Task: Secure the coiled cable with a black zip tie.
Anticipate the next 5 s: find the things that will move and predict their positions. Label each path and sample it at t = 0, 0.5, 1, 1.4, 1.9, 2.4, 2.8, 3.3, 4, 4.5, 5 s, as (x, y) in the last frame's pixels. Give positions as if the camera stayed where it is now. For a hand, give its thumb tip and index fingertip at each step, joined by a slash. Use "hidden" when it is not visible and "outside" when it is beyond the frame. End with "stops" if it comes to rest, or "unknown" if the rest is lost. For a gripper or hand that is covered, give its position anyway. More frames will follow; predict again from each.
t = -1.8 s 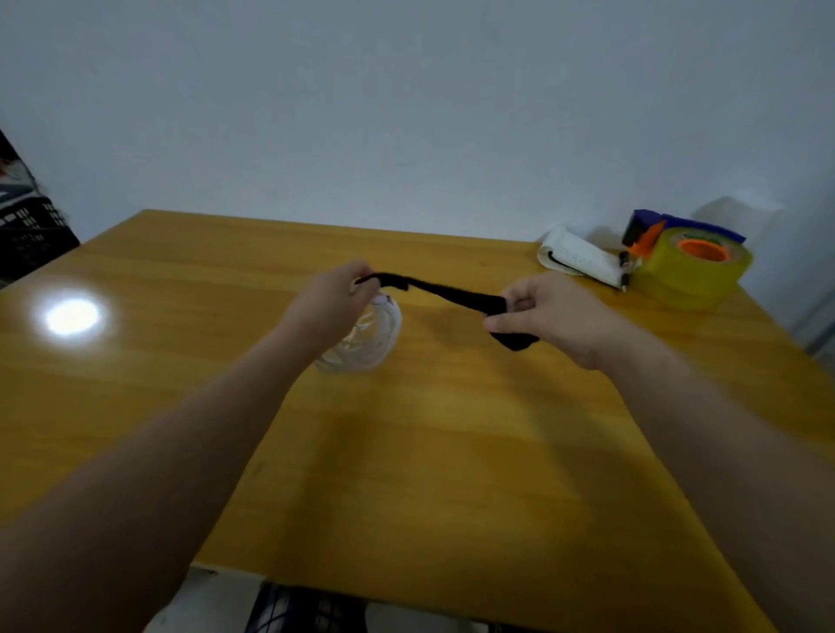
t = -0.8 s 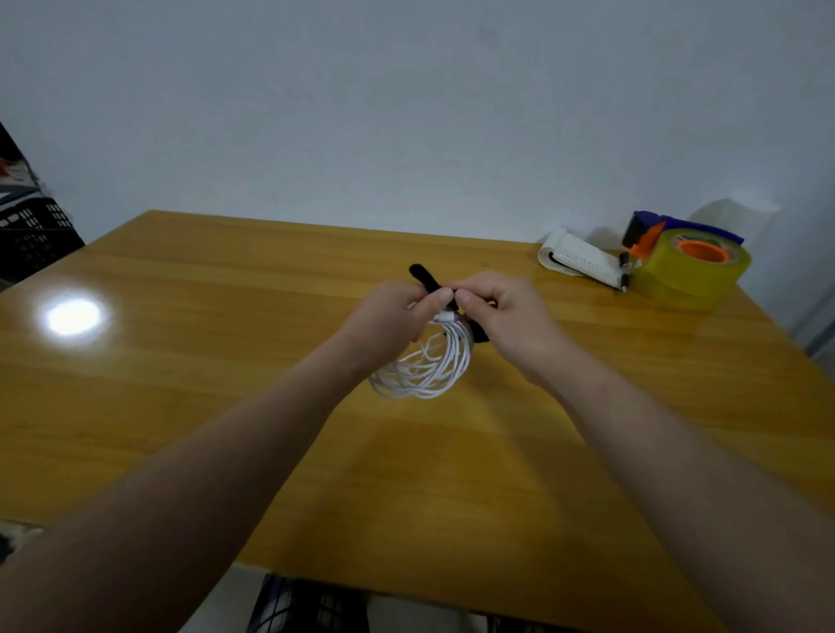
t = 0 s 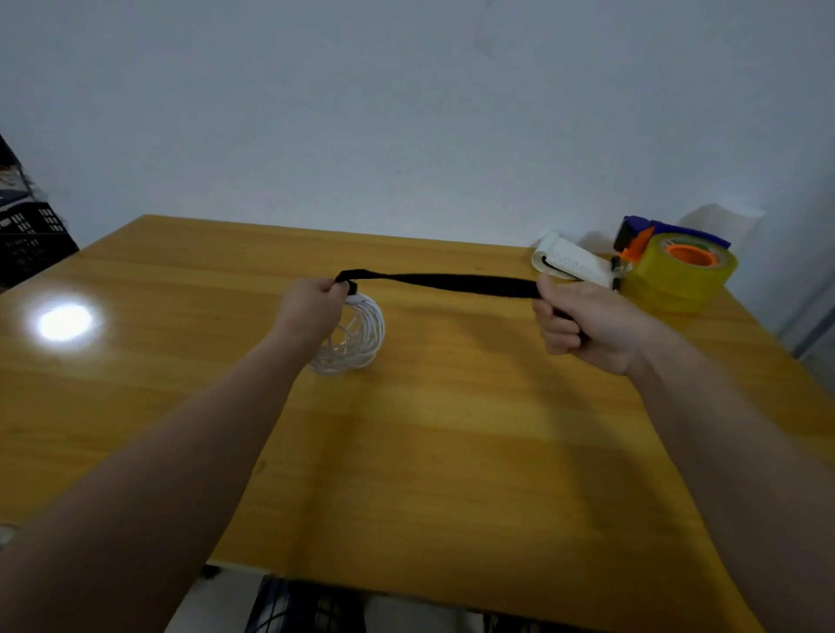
coiled white cable: (348, 334) (392, 374) (422, 364) (428, 367) (437, 374) (442, 364) (437, 367) (442, 357) (440, 362) (442, 365) (437, 355)
black cable tie strap: (457, 282) (471, 310) (467, 318) (436, 311) (450, 305) (454, 308) (450, 312) (456, 306) (460, 309) (455, 310) (452, 347)
left hand: (344, 279)/(357, 293) (412, 315)/(390, 346) (436, 301)/(445, 316) (430, 297)/(421, 321) (436, 296)/(429, 314) (448, 290)/(437, 333) (457, 299)/(436, 351) (433, 299)/(443, 338) (438, 309)/(432, 314) (452, 300)/(435, 308) (453, 313)/(434, 305)
right hand: (530, 273)/(540, 313) (477, 274)/(460, 275) (457, 283)/(478, 294) (433, 349)/(461, 344) (442, 333)/(423, 321) (436, 341)/(439, 327) (427, 344)/(441, 307) (436, 325)/(461, 313) (440, 334)/(465, 323) (455, 306)/(462, 312) (440, 329)/(434, 312)

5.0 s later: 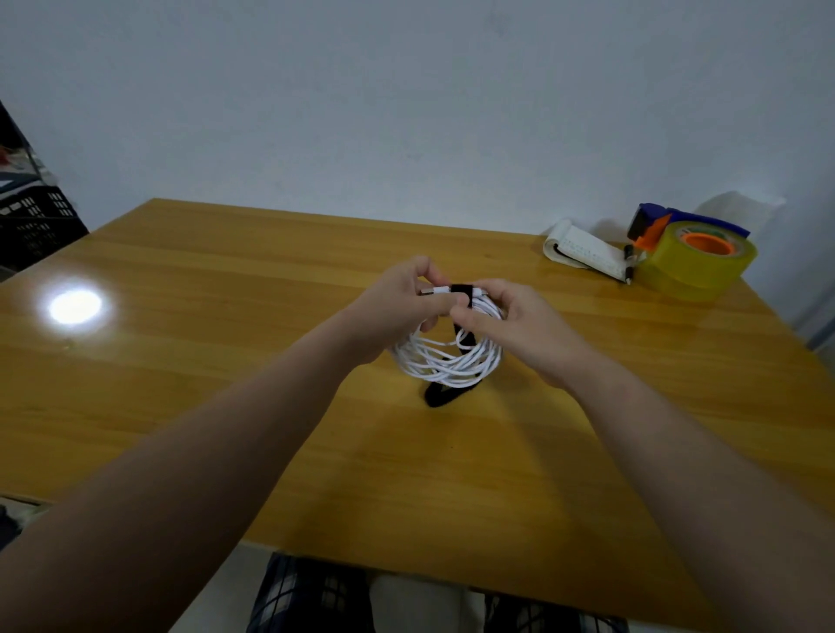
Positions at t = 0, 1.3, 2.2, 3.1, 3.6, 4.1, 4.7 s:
coiled white cable: (449, 341) (443, 336) (446, 348) (443, 352) (442, 363) (446, 365) (473, 368)
black cable tie strap: (463, 333) (433, 312) (447, 313) (450, 324) (453, 330) (457, 325) (487, 290)
left hand: (466, 299)/(446, 290) (445, 290)/(430, 285) (460, 287)/(439, 299) (465, 287)/(450, 312) (449, 303)/(449, 313) (458, 304)/(445, 310) (469, 312)/(486, 317)
right hand: (452, 314)/(446, 297) (455, 260)/(450, 261) (446, 298)/(443, 292) (458, 334)/(453, 287) (469, 317)/(460, 317) (467, 317)/(453, 311) (472, 268)/(464, 249)

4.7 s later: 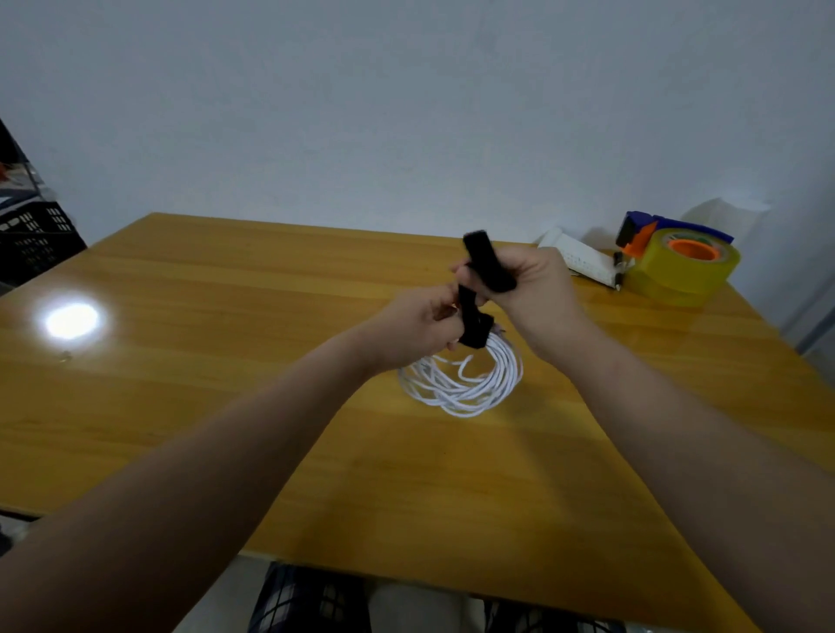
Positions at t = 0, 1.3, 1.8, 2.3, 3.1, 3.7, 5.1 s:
coiled white cable: (463, 375) (445, 348) (447, 343) (410, 350) (443, 341) (442, 338) (455, 371)
black cable tie strap: (475, 298) (450, 296) (447, 312) (421, 326) (446, 283) (443, 291) (466, 328)
left hand: (459, 320)/(475, 324) (469, 292)/(450, 295) (458, 280)/(439, 316) (417, 294)/(400, 317) (451, 294)/(449, 295) (454, 285)/(447, 300) (459, 278)/(461, 298)
right hand: (460, 277)/(452, 259) (452, 331)/(452, 354) (444, 322)/(464, 307) (443, 325)/(444, 325) (470, 256)/(450, 282) (461, 328)/(443, 284) (455, 285)/(453, 284)

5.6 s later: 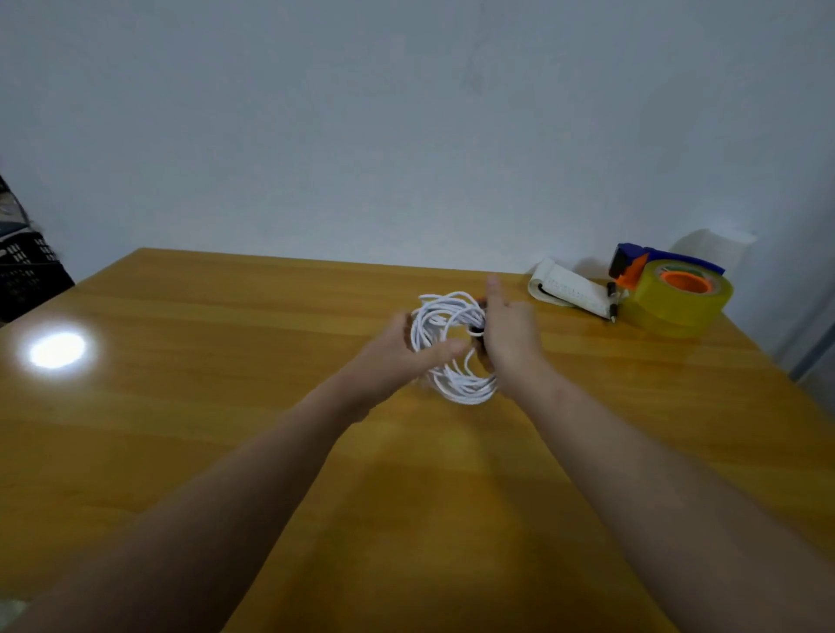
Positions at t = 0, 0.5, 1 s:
coiled white cable: (454, 347) (404, 326) (401, 345)
black cable tie strap: (478, 332) (430, 322) (424, 347)
left hand: (471, 343)/(459, 314) (393, 297)/(393, 311) (397, 322)/(385, 321)
right hand: (490, 272)/(465, 314) (408, 279)/(418, 321) (408, 312)/(433, 348)

